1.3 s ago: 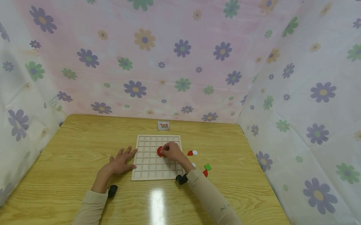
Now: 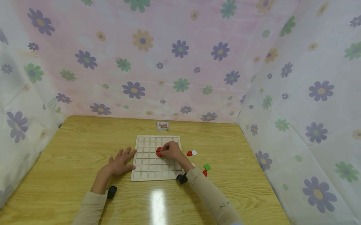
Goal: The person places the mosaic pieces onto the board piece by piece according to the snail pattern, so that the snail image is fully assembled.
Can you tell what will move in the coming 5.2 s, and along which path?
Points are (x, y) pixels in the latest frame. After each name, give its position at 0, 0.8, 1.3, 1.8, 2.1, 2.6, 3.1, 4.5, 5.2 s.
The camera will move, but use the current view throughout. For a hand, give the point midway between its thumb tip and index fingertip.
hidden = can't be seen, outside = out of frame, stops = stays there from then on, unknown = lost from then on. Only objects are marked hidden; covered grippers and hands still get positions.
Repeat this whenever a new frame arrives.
red quarter-circle mosaic piece: hidden hidden (187, 167) (187, 167) (187, 167) (187, 167) (187, 167) (190, 159) (185, 160)
right hand: (163, 154) (172, 152) (187, 162) (197, 167) (201, 168) (191, 166) (189, 167) (193, 160) (188, 160)

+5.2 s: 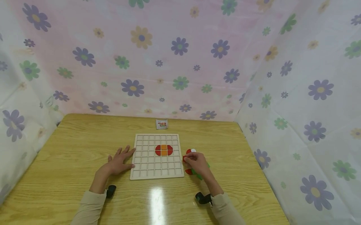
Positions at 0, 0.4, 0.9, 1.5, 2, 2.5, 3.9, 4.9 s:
red quarter-circle mosaic piece: (184, 159) (181, 158) (174, 160) (171, 158) stops
right hand: (187, 158) (184, 158) (179, 160) (175, 158) (173, 158) (173, 159) (196, 156) (211, 165)

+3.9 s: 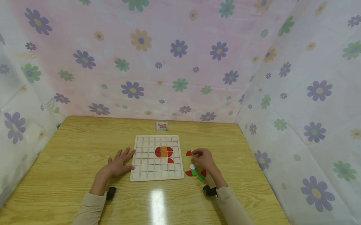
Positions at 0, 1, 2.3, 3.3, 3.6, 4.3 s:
green square mosaic piece: hidden (206, 165) (208, 155) (194, 154) (188, 155) (172, 161)
right hand: (196, 157) (211, 167) (212, 156) (199, 155) (194, 156) (178, 160)

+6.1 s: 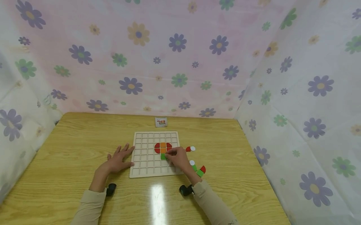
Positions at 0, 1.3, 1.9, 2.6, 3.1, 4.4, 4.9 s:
green square mosaic piece: (200, 173) (200, 173) (200, 173) (200, 173) (200, 170) (193, 164) (177, 166)
right hand: (168, 156) (172, 153) (195, 161) (204, 175) (204, 172) (197, 164) (181, 165)

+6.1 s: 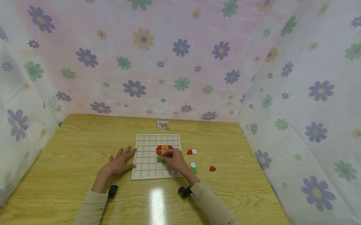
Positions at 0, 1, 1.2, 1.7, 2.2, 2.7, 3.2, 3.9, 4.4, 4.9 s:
red quarter-circle mosaic piece: (189, 171) (189, 171) (189, 171) (189, 171) (189, 171) (189, 171) (188, 172) (188, 170) (180, 162) (167, 160)
right hand: (163, 158) (162, 159) (163, 159) (171, 156) (189, 164) (195, 171) (192, 174) (192, 171) (183, 163) (169, 160)

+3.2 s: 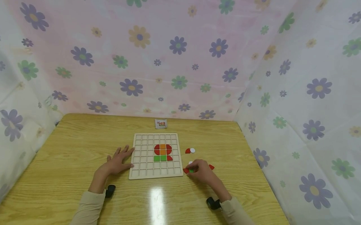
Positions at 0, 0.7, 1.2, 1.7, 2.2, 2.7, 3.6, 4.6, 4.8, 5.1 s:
red quarter-circle mosaic piece: (186, 171) (186, 169) (178, 161) (164, 159) (154, 158) (151, 156) stops
right hand: (190, 173) (190, 170) (181, 162) (167, 159) (158, 158) (154, 156) (153, 158) stops

